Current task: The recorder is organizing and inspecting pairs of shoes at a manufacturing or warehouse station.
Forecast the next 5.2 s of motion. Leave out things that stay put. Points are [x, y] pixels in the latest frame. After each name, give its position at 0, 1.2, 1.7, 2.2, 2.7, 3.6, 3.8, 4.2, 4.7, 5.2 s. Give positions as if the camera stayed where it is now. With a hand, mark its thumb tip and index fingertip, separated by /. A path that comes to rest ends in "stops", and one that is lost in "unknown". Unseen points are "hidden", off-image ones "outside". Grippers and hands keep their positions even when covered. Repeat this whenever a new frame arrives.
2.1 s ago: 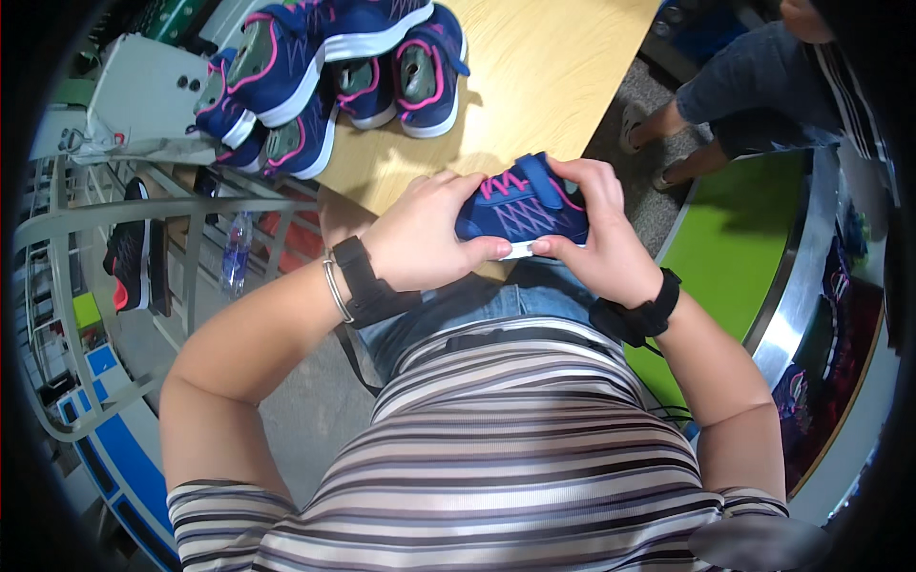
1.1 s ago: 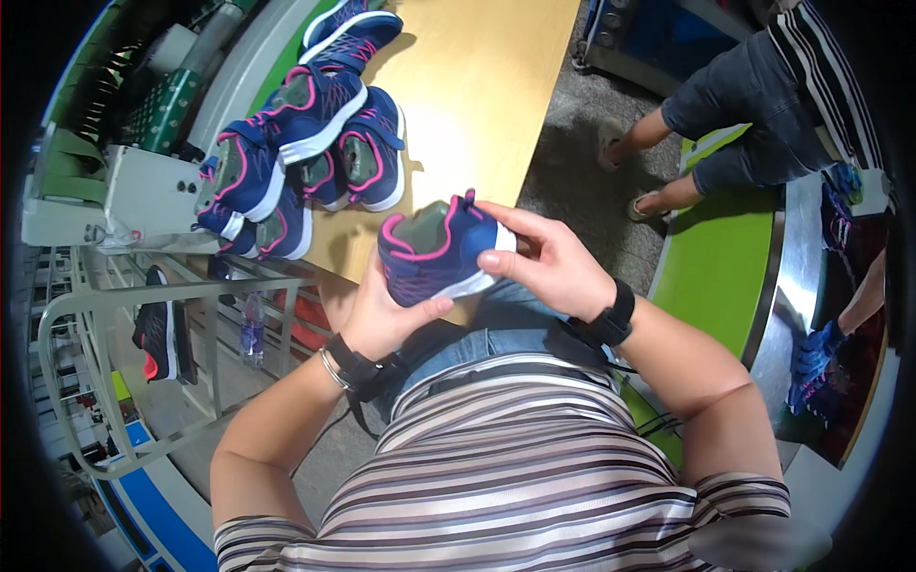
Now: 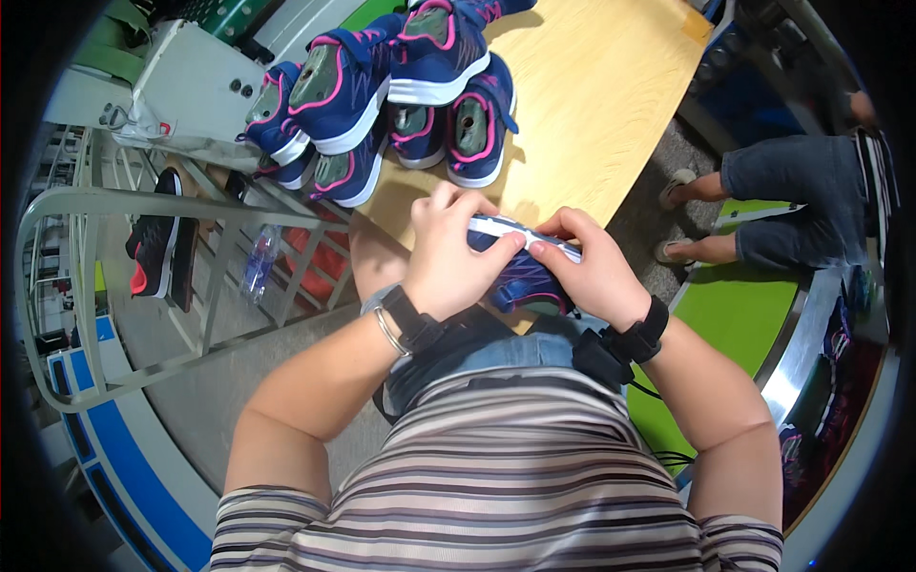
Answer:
navy and pink sneaker: [522, 269] [498, 248] [517, 233] [311, 146] outside stops
navy and pink sneaker: [439, 50] [439, 50] [439, 50] [439, 50] outside hidden hidden hidden hidden hidden
navy and pink sneaker: hidden hidden outside outside outside [580, 11] [603, 95] [607, 85] [596, 110] [605, 110]
navy and pink sneaker: [468, 4] [468, 4] [468, 4] [468, 4] [468, 4] [468, 4] [468, 4] [468, 4] [481, 12] outside
left hand: [514, 241]/[490, 221] [456, 210]/[478, 200] [451, 184]/[476, 185] [364, 278]/[291, 176] unknown
right hand: [536, 244]/[540, 237] [486, 213]/[495, 205] [555, 311]/[519, 223] [423, 126]/[456, 23] outside [597, 63]/[611, 23] [684, 71]/[689, 59] [592, 99]/[617, 58] [600, 142]/[620, 91] [609, 141]/[628, 92]

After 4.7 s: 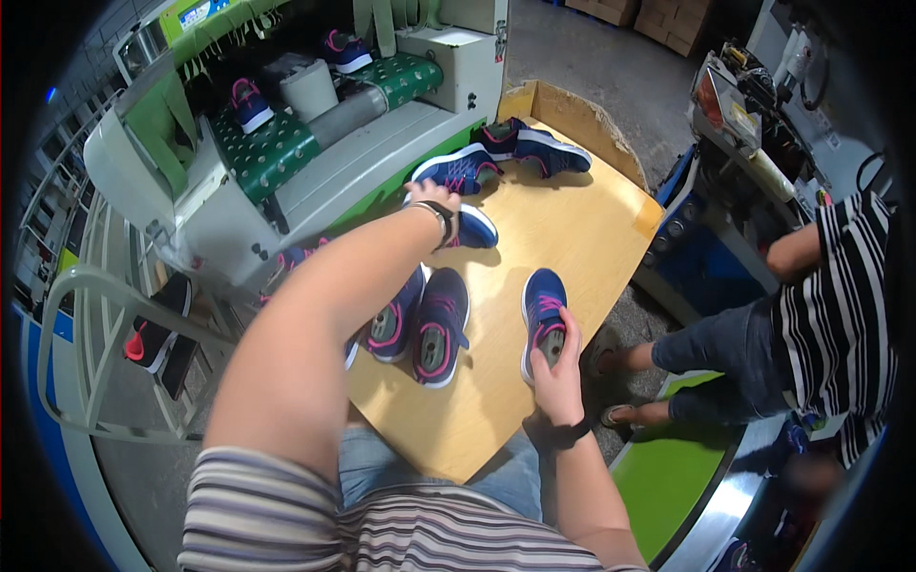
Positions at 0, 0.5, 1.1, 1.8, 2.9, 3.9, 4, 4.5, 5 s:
navy and pink sneaker: [544, 322] [550, 322] [439, 101] [388, 58] hidden hidden hidden hidden hidden
navy and pink sneaker: [467, 226] [435, 125] [284, 133] hidden [255, 156] hidden hidden hidden hidden
navy and pink sneaker: [455, 169] [455, 169] [455, 169] [455, 169] [450, 414] [470, 443] [469, 440] [479, 429] [479, 429]
navy and pink sneaker: [547, 150] [547, 150] [547, 150] [557, 177] [543, 366] [540, 372] [545, 375] [281, 160] [269, 98]
navy and pink sneaker: [441, 326] [441, 326] [441, 326] [441, 326] [441, 326] [441, 326] [441, 326] [454, 321] [495, 247]
left hand: [442, 255]/[448, 201] [372, 79]/[448, 101] [291, 70]/[288, 89] [341, 105]/[346, 66] [449, 378]/[475, 349] [454, 427]/[473, 412] [453, 421]/[472, 398] [305, 157]/[277, 118] [309, 107]/[278, 108]
right hand: [539, 354]/[563, 312] [547, 352]/[570, 311] [467, 151]/[486, 110] [553, 199]/[564, 160] [530, 411]/[575, 368] [529, 405]/[573, 365] [540, 399]/[577, 364] [425, 358]/[457, 284] [523, 246]/[532, 215]

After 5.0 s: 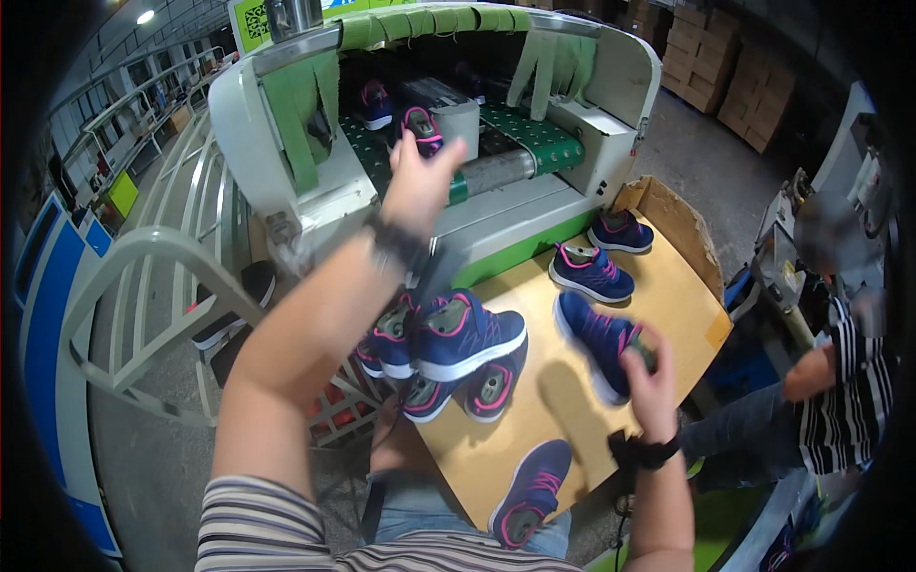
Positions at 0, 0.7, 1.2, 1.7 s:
navy and pink sneaker: [531, 493] [531, 493] [538, 479] [427, 479]
navy and pink sneaker: [418, 132] hidden hidden [381, 138]
navy and pink sneaker: [601, 343] hidden hidden [479, 113]
navy and pink sneaker: [467, 336] [467, 336] [467, 336] [514, 330]
left hand: [455, 156]/[412, 141] [404, 435]/[417, 413] [514, 524]/[542, 471] [384, 519]/[421, 445]
right hand: [623, 347]/[635, 319] [592, 321]/[594, 291] [573, 430]/[580, 394] [497, 356]/[517, 298]

